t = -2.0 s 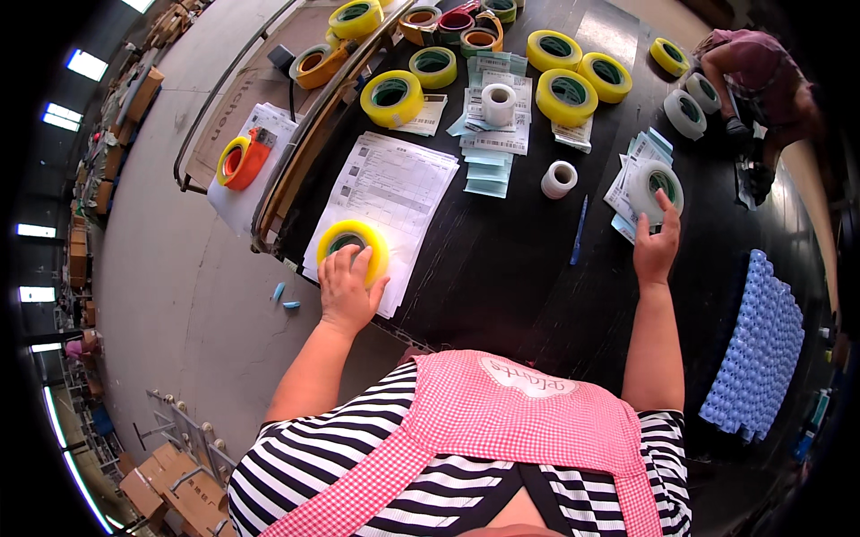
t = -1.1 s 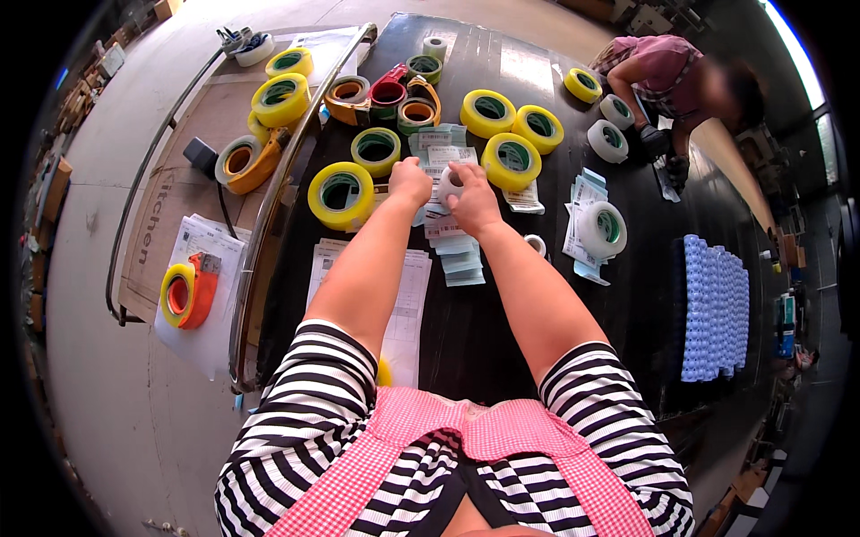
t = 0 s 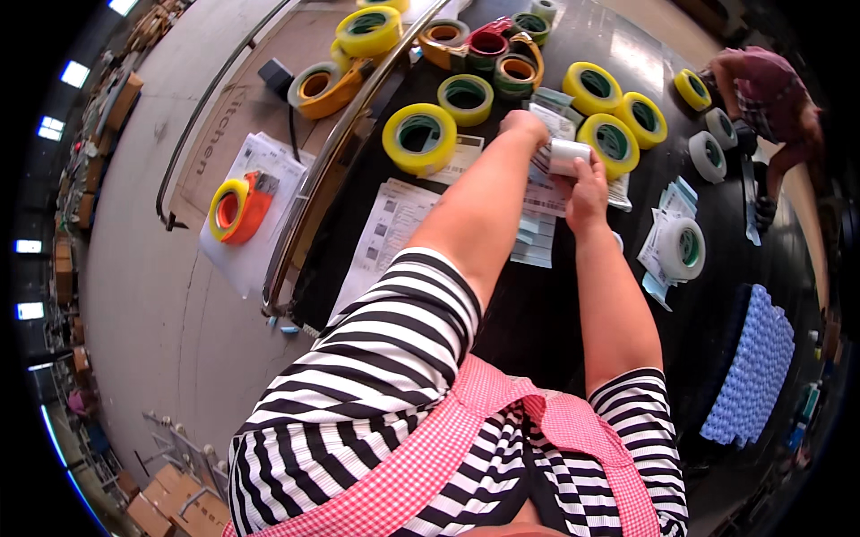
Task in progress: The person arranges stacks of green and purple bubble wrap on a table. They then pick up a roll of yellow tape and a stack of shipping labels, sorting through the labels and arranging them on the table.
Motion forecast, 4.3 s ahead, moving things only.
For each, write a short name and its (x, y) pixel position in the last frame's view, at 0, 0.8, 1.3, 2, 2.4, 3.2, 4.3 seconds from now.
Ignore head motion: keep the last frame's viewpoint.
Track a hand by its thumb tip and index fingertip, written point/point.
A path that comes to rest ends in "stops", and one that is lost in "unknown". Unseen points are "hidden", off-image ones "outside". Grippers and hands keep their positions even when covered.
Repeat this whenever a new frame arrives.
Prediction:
small white film roll: (568, 157) (579, 162) (580, 164) (584, 167) (581, 166) (643, 376) (643, 376)
stack of shipping labels: (546, 188) (553, 192) (556, 191) (565, 188) (552, 183) (590, 278) (539, 335)
left hand: (543, 146)/(533, 140) (558, 154)/(541, 135) (555, 151)/(546, 141) (557, 155)/(545, 149) (547, 150)/(543, 136) (559, 249)/(565, 215) (517, 318)/(519, 270)
right hand: (583, 161)/(586, 149) (598, 165)/(600, 153) (596, 168)/(597, 153) (596, 170)/(596, 154) (596, 169)/(597, 155) (634, 380)/(669, 369) (547, 334)/(552, 312)

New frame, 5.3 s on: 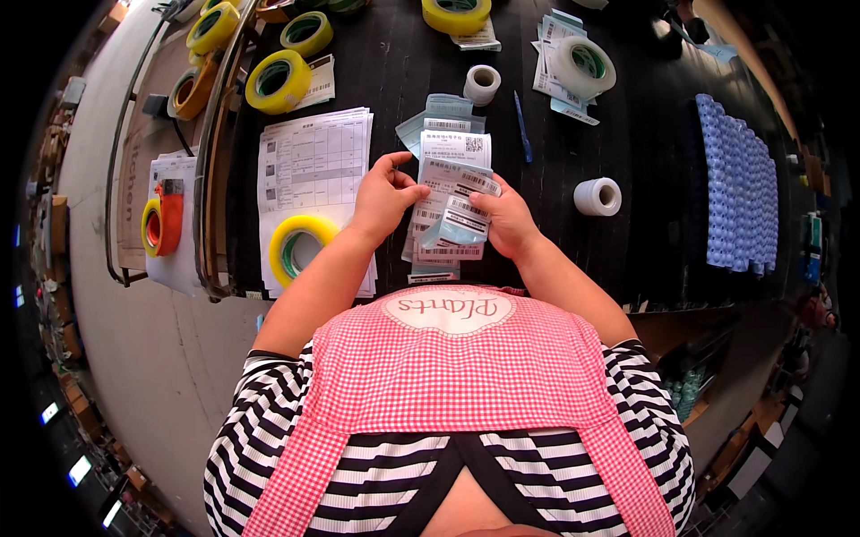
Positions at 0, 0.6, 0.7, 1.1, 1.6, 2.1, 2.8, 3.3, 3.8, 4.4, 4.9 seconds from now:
yellow tape roll: (304, 250) (304, 250) (304, 250) (304, 250) (304, 250) (304, 250) (304, 250) (304, 250) (268, 257) (312, 237) (311, 236)
white shipping label strip: hidden (430, 189) (427, 189) (418, 189) (400, 191) (367, 200) (276, 161) (304, 218) (296, 195) stops
left hand: (426, 190)/(411, 160) (415, 187)/(411, 172) (416, 187)/(410, 176) (419, 191)/(413, 190) (384, 196)/(374, 191) (329, 241)/(317, 231) (278, 218)/(267, 216) (355, 286)/(340, 257) (300, 286)/(284, 264) (320, 275)/(326, 253) (426, 239)/(417, 211)

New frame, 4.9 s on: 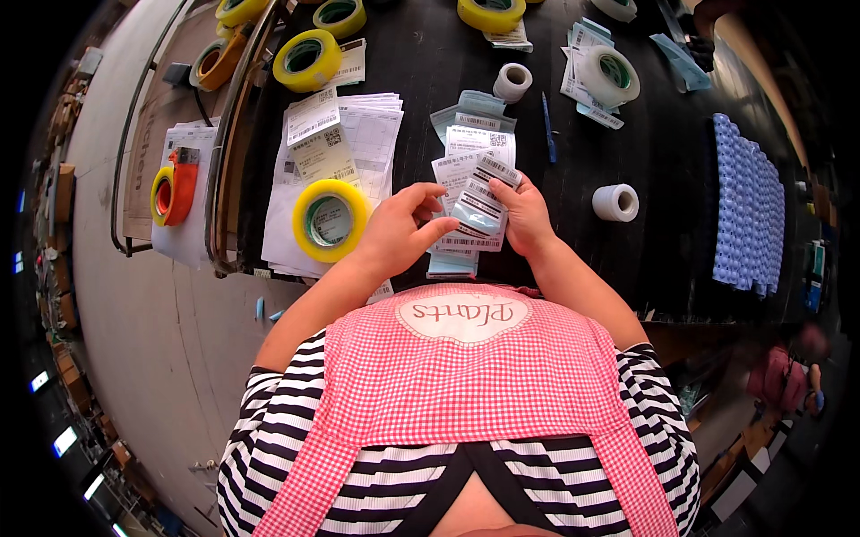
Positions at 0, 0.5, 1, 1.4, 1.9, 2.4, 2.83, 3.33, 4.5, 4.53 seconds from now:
stack of shipping labels: (473, 191) (478, 185) (486, 192) (493, 191) (501, 195) (513, 210) (540, 210) (538, 199) (530, 208) (531, 208)
long light blue label strip: hidden hidden hidden hidden (467, 154) (466, 162) (456, 165) stops
left hand: (446, 228)/(439, 199) (456, 198)/(445, 187) (477, 190)/(474, 164) (477, 190)/(471, 165) (475, 187)/(476, 175) (468, 163)/(471, 162) (455, 152)/(434, 110) (497, 118)/(490, 108) (432, 182)/(422, 168) (433, 183)/(422, 168)
right hand: (493, 180)/(489, 170) (487, 185)/(490, 169) (500, 199)/(500, 176) (498, 204)/(495, 185) (509, 200)/(502, 182) (527, 209)/(517, 193) (558, 205)/(546, 189) (553, 203)/(541, 188) (545, 206)/(539, 190) (545, 206)/(539, 190)

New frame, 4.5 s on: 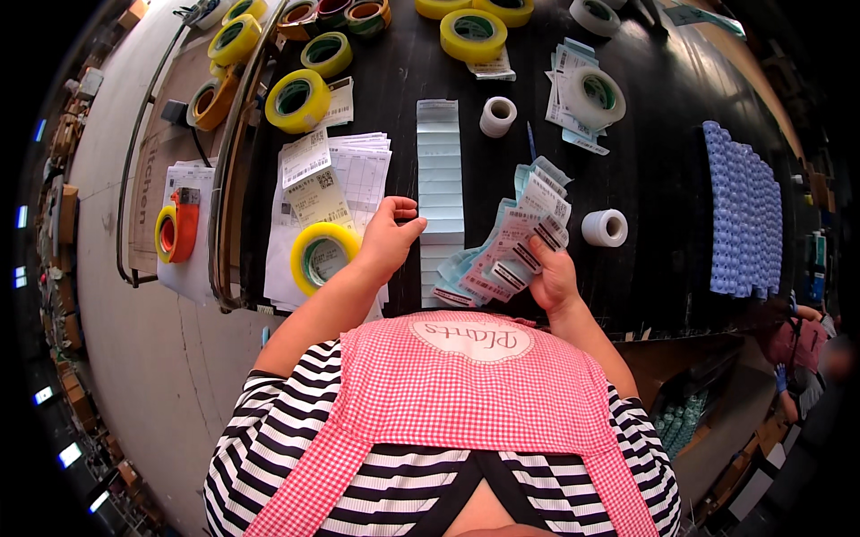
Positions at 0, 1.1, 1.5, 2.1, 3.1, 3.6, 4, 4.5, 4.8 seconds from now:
stack of shipping labels: (520, 239) (535, 240) (531, 236) (530, 241) (532, 235) (531, 239) (525, 237) (532, 241) (546, 242)
long light blue label strip: (441, 201) (426, 193) stops
light blue label strip: hidden hidden (500, 212) (504, 215) (483, 212) (481, 214) (483, 233) (480, 215) (423, 221)
left hand: (423, 220)/(413, 206) (426, 212)/(427, 186) (482, 239)/(486, 212) (486, 234)/(493, 206) (477, 225)/(467, 224) (472, 219)/(480, 222) (470, 223)/(479, 235) (455, 215)/(464, 229) (423, 201)/(421, 185)
right hand: (533, 236)/(528, 220) (555, 239)/(542, 218) (544, 239)/(533, 215) (544, 248)/(526, 226) (542, 245)/(534, 223) (547, 241)/(539, 221) (539, 243)/(528, 223) (542, 246)/(533, 225) (553, 254)/(547, 229)

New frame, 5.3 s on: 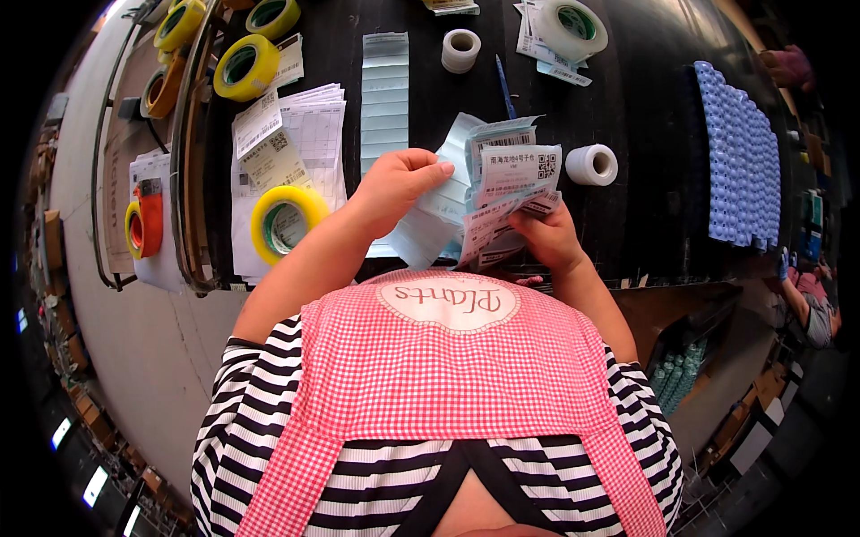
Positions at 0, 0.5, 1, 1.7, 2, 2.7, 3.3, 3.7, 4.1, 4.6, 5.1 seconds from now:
stack of shipping labels: (511, 188) (540, 182) (508, 168) (525, 178) (524, 181) (524, 178) (520, 177) (513, 177) (506, 176) (511, 180) (516, 173)
light blue label strip: (441, 192) (439, 174) (448, 170) (393, 154) (385, 162) (384, 168) (385, 152) stops
left hand: (448, 163)/(453, 176) (431, 156)/(437, 166) (450, 166)/(447, 166) (397, 163)/(392, 113) (384, 169)/(375, 111) (386, 172)/(374, 119) (271, 167)/(265, 171) (295, 178)/(295, 161) (284, 191)/(279, 169) (338, 191)/(339, 181) (382, 275)/(415, 270)
right hand: (511, 219)/(502, 191) (545, 196)/(528, 169) (518, 179)/(512, 152) (540, 178)/(533, 155) (540, 181)/(534, 155) (539, 183)/(532, 154) (536, 177)/(526, 152) (531, 177)/(522, 151) (522, 177)/(514, 151) (525, 182)/(518, 155) (529, 178)/(524, 154)

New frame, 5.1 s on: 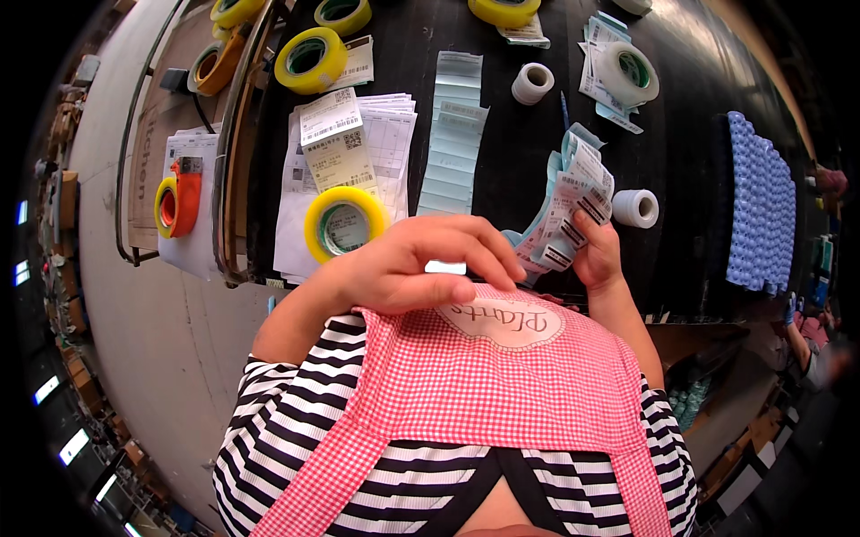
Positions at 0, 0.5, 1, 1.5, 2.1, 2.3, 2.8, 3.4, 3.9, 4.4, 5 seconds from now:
stack of shipping labels: (567, 205) (560, 212) (560, 211) (557, 209) (543, 211) (536, 205) (535, 203) (541, 195) (539, 194) (541, 196) (561, 203)
left hand: (480, 295)/(503, 293) outside outside outside (485, 180)/(486, 181) (488, 190)/(487, 169) (511, 208)/(518, 162) (516, 199)/(521, 152) (513, 192)/(521, 159) (513, 191)/(521, 160) (540, 194)/(547, 163)
right hand: (579, 212)/(576, 188) (577, 210)/(573, 188) (576, 208)/(571, 186) (573, 207)/(569, 185) (552, 207)/(545, 182) (544, 205)/(538, 185) (543, 200)/(539, 179) (546, 198)/(545, 177) (544, 198)/(543, 178) (546, 197)/(547, 177) (574, 200)/(569, 181)

